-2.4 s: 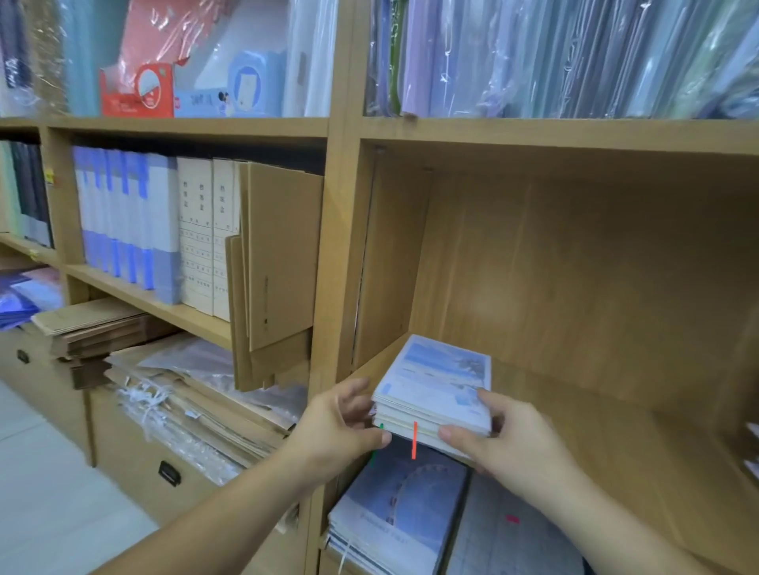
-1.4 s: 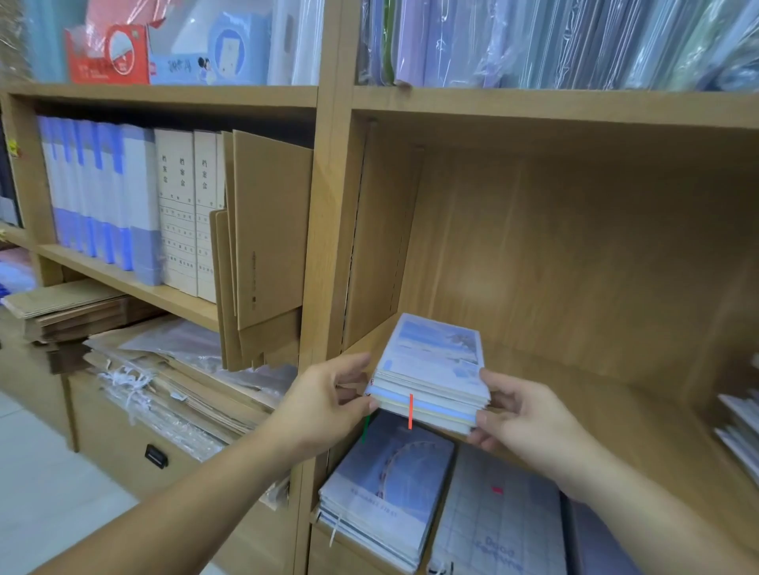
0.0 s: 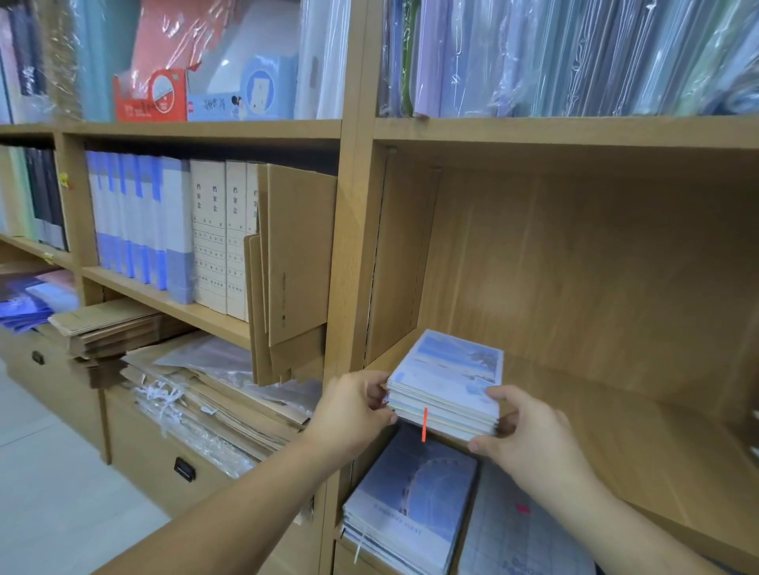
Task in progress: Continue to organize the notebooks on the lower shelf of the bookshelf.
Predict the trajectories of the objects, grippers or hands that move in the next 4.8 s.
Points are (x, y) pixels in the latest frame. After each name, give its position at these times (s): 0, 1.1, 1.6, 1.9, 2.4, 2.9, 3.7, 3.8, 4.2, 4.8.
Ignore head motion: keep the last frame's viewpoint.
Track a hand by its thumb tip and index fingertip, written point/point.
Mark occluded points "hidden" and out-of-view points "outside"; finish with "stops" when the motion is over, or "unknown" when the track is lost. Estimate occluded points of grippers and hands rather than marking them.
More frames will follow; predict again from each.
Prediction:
blue notebook stack with red and dark green ribbons: (447, 379) (429, 365) (430, 366) (430, 364) (432, 363) (428, 364) (427, 361) (419, 360) stops
left hand: (391, 415)/(410, 390) (362, 387)/(370, 353) (355, 391)/(362, 365) (363, 388)/(367, 348) (375, 365)/(379, 353) (378, 390)/(382, 360) (393, 395)/(391, 381) (439, 409)/(438, 394) outside outside
right hand: (470, 444)/(486, 390) (438, 411)/(458, 367) (438, 410)/(458, 372) (442, 401)/(452, 384) (439, 397)/(454, 383) (430, 420)/(459, 370) (456, 415)/(470, 387) (480, 419)/(496, 402) outside outside

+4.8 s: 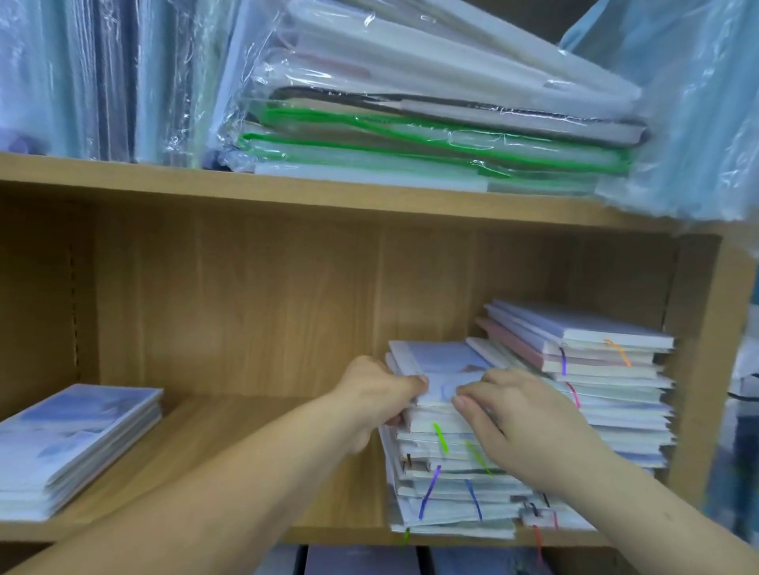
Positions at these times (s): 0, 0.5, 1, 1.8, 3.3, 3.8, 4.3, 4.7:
blue mountain-cover notebook stack with lime ribbons: (441, 375) (433, 379) (370, 376) (271, 411) (239, 447) (224, 450) (204, 443) (199, 444)
left hand: (425, 377)/(411, 391) (447, 394)/(422, 398) (295, 411)/(266, 354) (174, 467)/(136, 393) (149, 493)/(172, 481) (99, 546)/(103, 530) (82, 529)/(104, 488) (87, 523)/(88, 486)
right hand: (460, 393)/(467, 415) (457, 402)/(442, 407) (385, 376)/(389, 335) (254, 466)/(309, 386) (248, 463)/(256, 422) (181, 555)/(240, 491) (160, 531)/(200, 519) (168, 524)/(218, 497)

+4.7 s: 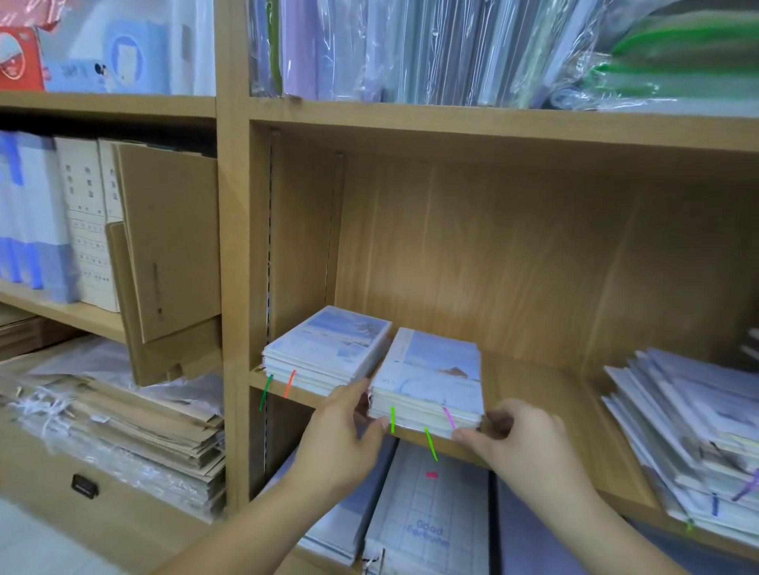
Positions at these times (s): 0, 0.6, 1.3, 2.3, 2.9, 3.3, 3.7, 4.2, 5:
lavender notebook stack with purple ribbon: (706, 401) (706, 401) (706, 401) (706, 401) (706, 401) (706, 401) (746, 403) (754, 407) outside
left hand: (388, 416)/(392, 387) (376, 413)/(379, 401) (381, 392)/(383, 401) (373, 405)/(371, 413) (376, 393)/(364, 412) (590, 418)/(585, 429) (747, 407)/(696, 432) (746, 417)/(707, 414) outside
right hand: (451, 435)/(484, 426) (429, 427)/(458, 384) (448, 420)/(470, 432) (443, 427)/(481, 455) (458, 403)/(496, 439) (647, 374)/(683, 401) outside outside outside

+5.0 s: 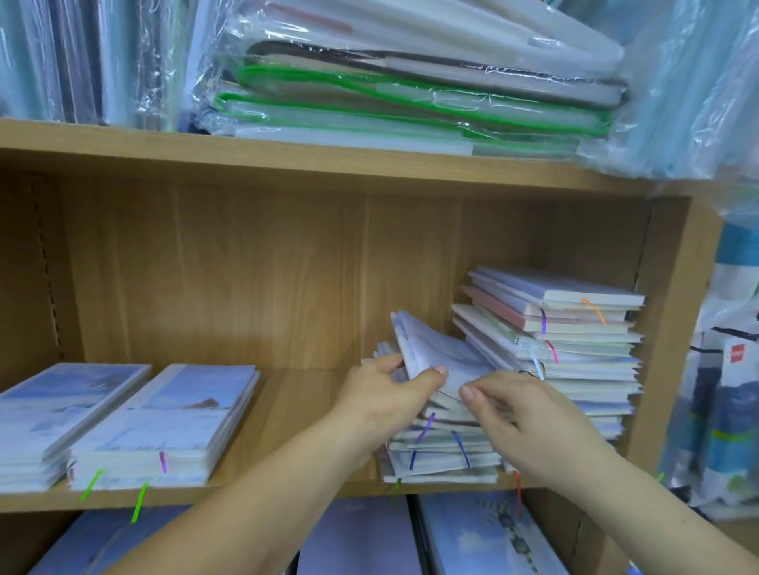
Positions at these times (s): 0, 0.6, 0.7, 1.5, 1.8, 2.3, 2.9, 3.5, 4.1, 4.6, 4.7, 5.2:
lavender notebook stack with purple ribbon: (441, 362) (449, 373) (451, 372) (293, 354) (289, 386) (296, 387) (287, 443) (282, 436) (286, 427) (292, 424) (292, 424) (278, 413)
left hand: (444, 363)/(430, 366) (441, 388)/(435, 395) (447, 393)/(444, 387) (241, 421)/(209, 324) (239, 430)/(226, 370) (235, 453)/(233, 403) (244, 461)/(248, 467) (242, 490)/(201, 517) (237, 477)/(216, 497) (240, 464)/(227, 476) (240, 464)/(229, 475) (349, 442)/(341, 450)
right hand: (468, 388)/(473, 414) (487, 405)/(480, 417) (493, 401)/(488, 429) (335, 389)/(388, 300) (322, 425)/(370, 349) (325, 462)/(345, 380) (328, 454)/(327, 452) (310, 486)/(347, 495) (318, 477)/(352, 492) (323, 466)/(354, 484) (325, 469)/(353, 486) (401, 407)/(424, 436)

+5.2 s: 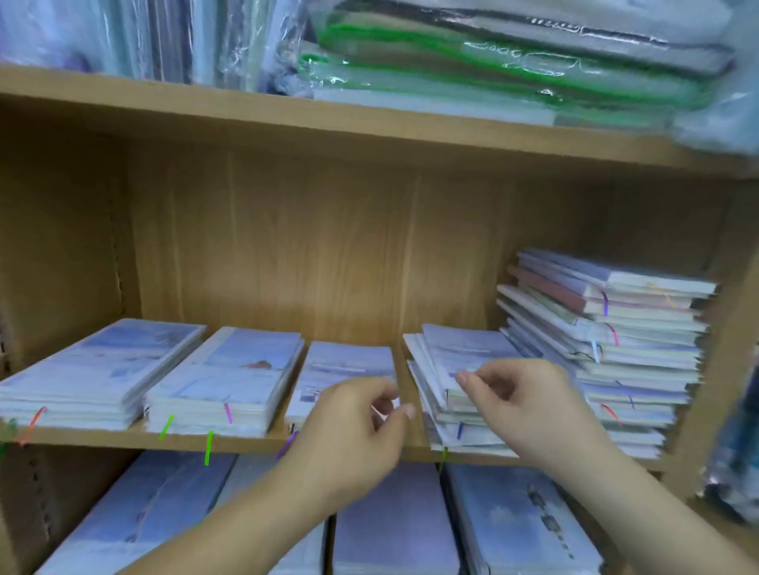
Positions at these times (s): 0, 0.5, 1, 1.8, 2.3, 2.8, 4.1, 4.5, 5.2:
lavender notebook stack with blue ribbon: (468, 356) (488, 359) (456, 340) (246, 306) (243, 290) (117, 332) (111, 343) (122, 342) (127, 343)
left hand: (411, 405)/(400, 413) (480, 361)/(471, 373) (404, 367)/(395, 350) (166, 351)/(169, 312) (155, 348)/(161, 288) (1, 328)/(25, 348) outside (4, 379)/(13, 359) outside/(13, 368)
right hand: (460, 376)/(481, 406) (519, 391)/(511, 402) (498, 378)/(498, 341) (267, 345)/(291, 300) (274, 346)/(273, 306) (151, 326)/(159, 329) (81, 388)/(139, 367) (87, 401)/(137, 352) (73, 376)/(135, 364)

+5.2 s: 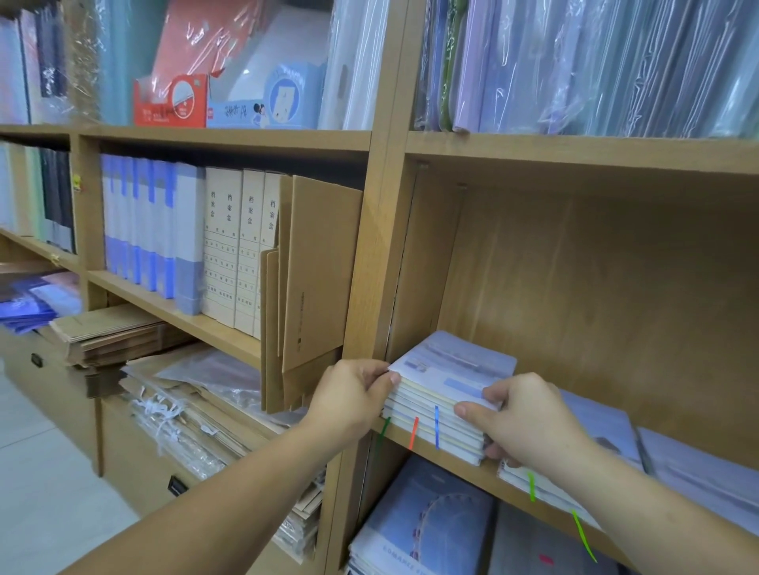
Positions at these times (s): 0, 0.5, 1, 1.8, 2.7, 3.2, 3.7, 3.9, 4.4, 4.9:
blue notebook stack with red and dark green ribbons: (433, 432) (433, 432) (435, 431) (394, 415) stops
lavender notebook stack with blue ribbon: (452, 371) (450, 370) (450, 373) (426, 366) stops
white notebook stack with gray spine: outside outside outside outside outside outside outside outside outside (592, 398)
left hand: (395, 371)/(401, 377) (383, 402)/(392, 405) (391, 412)/(388, 420) (622, 496)/(629, 499) outside outside outside outside/(731, 417) (731, 461)/(701, 380) (530, 385)/(525, 407)
right hand: (457, 403)/(490, 404) (478, 403)/(502, 424) (466, 441)/(490, 467) (693, 495)/(725, 529) outside outside outside outside outside (650, 413)/(637, 417)

